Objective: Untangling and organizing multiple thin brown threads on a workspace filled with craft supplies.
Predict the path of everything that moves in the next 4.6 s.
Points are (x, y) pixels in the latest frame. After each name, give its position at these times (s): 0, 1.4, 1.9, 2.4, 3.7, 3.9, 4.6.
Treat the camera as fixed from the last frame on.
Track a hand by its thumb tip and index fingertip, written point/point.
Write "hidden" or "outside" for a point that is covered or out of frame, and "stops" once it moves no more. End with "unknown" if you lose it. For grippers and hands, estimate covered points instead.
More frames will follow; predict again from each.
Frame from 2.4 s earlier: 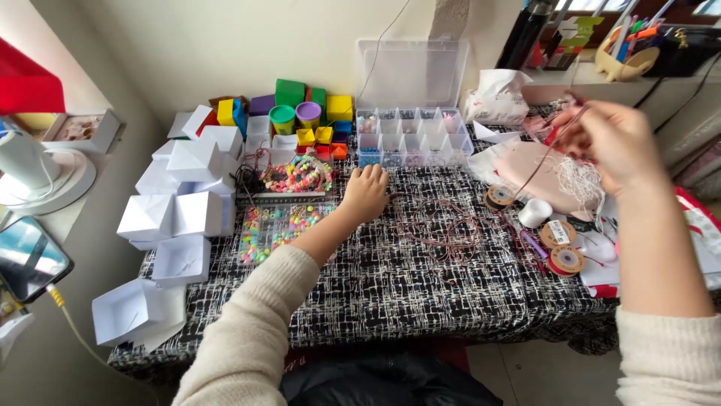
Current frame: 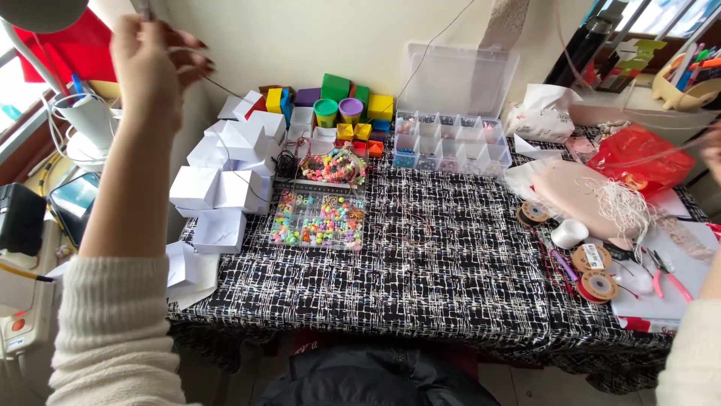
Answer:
tangled thin brown threads: (422, 220) (449, 205) (457, 219) (472, 235) (459, 246) (458, 248) (466, 280)
left hand: (159, 30)/(167, 30) (55, 15)/(77, 38) (183, 92)/(188, 99) (333, 202)/(326, 207) (381, 178)/(384, 193) (389, 230)/(391, 245) (303, 195)/(329, 205)
right hand: (697, 129)/(697, 113) (523, 172)/(515, 174) (544, 167)/(537, 160) (501, 206)/(504, 206) (534, 239)/(535, 220) (538, 242)/(539, 223) (557, 250)/(557, 233)

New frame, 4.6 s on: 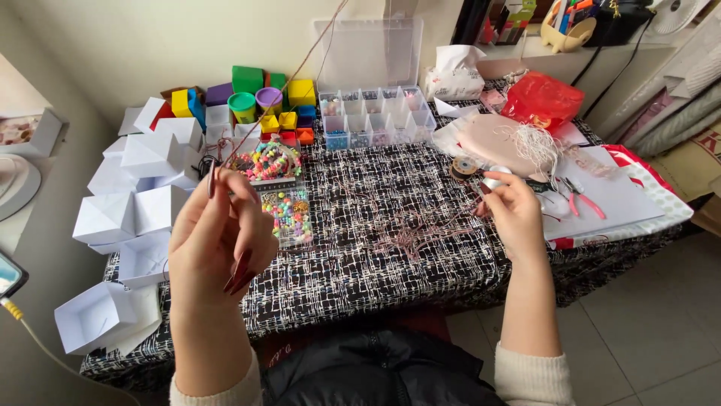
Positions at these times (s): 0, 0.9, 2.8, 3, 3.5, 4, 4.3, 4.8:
tangled thin brown threads: (411, 239) (364, 222) (346, 200) (345, 227) (363, 225) (352, 218) (360, 205) (350, 211)
left hand: (217, 190)/(249, 195) (346, 205)/(366, 237) (156, 177)/(168, 180) (317, 235)/(319, 241) (348, 205)/(340, 206) (332, 196)/(339, 210) (287, 164)/(301, 187) outside/(129, 27)
right hand: (487, 193)/(484, 177) (414, 214)/(386, 233) (614, 140)/(629, 107) (607, 101)/(592, 108) (432, 212)/(423, 193) (398, 213)/(394, 213) (480, 131)/(483, 135) (635, 68)/(632, 78)

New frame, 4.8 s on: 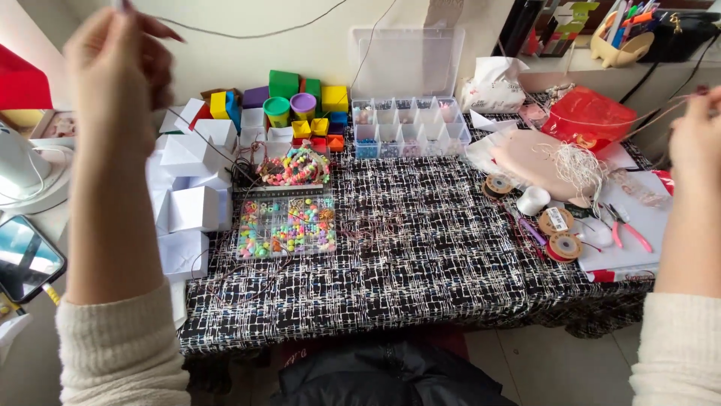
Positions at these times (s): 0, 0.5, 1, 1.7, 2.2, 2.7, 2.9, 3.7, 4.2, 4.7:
tangled thin brown threads: (372, 229) (377, 222) (372, 223) (423, 217) (456, 200) (525, 164) (529, 162) (360, 206) (433, 295) (458, 274)
left hand: (141, 12)/(171, 46) (344, 201)/(347, 193) (319, 226)/(313, 213) (357, 227)/(348, 220) (305, 175)/(310, 196) (120, 107)/(112, 108) (125, 104)/(115, 104) outside/(237, 84) outside/(586, 59) (449, 140)/(448, 131)
right hand: (697, 95)/(692, 105) (462, 202)/(450, 178) (417, 219)/(415, 219) (581, 143)/(588, 142) (683, 100)/(690, 105) outside outside/(718, 95) (521, 128)/(522, 127) (328, 261)/(308, 249) (565, 144)/(558, 183)

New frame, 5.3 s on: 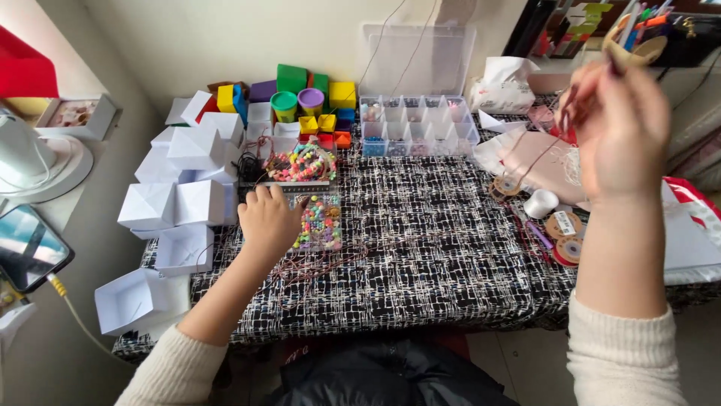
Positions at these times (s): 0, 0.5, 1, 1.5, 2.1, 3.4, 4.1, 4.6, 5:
tangled thin brown threads: (394, 242) (431, 243) (397, 245) (306, 211) (306, 202) (373, 237) (373, 237) (370, 248) (384, 238)
left hand: (306, 204)/(276, 194) (318, 264)/(312, 254) (257, 84)/(264, 87) (246, 25)/(251, 39) (291, 64)/(283, 80) (288, 275)/(289, 279) (300, 234)/(287, 227) (314, 206)/(307, 201) (311, 200)/(303, 198)
right hand: (600, 75)/(584, 99) (490, 191)/(482, 196) (488, 149)/(474, 148) (377, 171)/(373, 166) (330, 126)/(290, 108) (610, 99)/(590, 108) (476, 198)/(481, 189) (386, 259)/(384, 252) (474, 224)/(477, 222)

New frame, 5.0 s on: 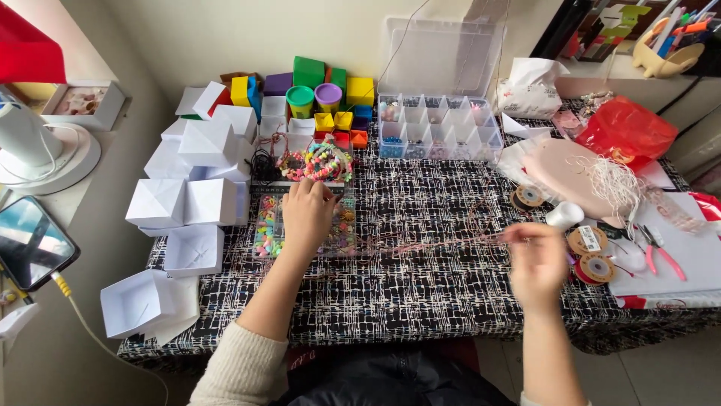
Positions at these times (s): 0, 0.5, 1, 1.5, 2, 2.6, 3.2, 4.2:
tangled thin brown threads: (411, 246) (431, 249) (418, 246) (394, 235) (356, 243) (459, 273) (424, 269) (455, 276)
left hand: (333, 200)/(326, 198) (408, 270)/(400, 248) (279, 242)/(286, 234) (227, 234)/(239, 246) (177, 194)/(201, 207) (465, 244)/(476, 245) (358, 203)/(353, 186) (371, 194)/(354, 195)
right hand: (511, 237)/(515, 236) (591, 234)/(596, 231) (675, 229)/(669, 226) (687, 203)/(691, 194) unknown

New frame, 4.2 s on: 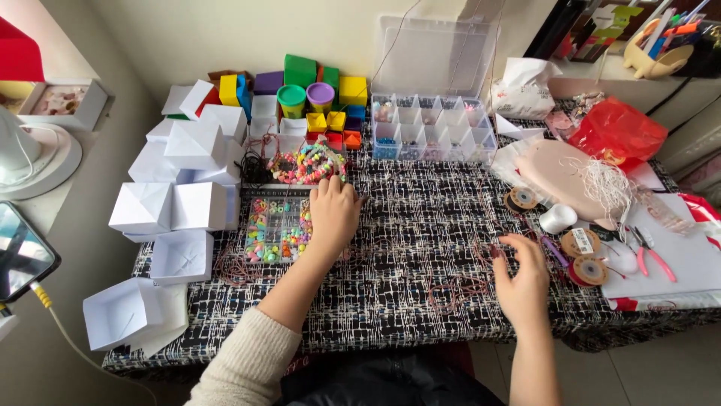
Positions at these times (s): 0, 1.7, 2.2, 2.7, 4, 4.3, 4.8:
tangled thin brown threads: (451, 282) (489, 228) (474, 231) (469, 251) (450, 261) (457, 264) (467, 280)
right hand: (498, 258)/(502, 239) (497, 200)/(513, 182) (490, 197)/(516, 176) (490, 201)/(504, 184) (426, 299)/(415, 288) (450, 278)/(435, 292) (481, 292)/(470, 322)

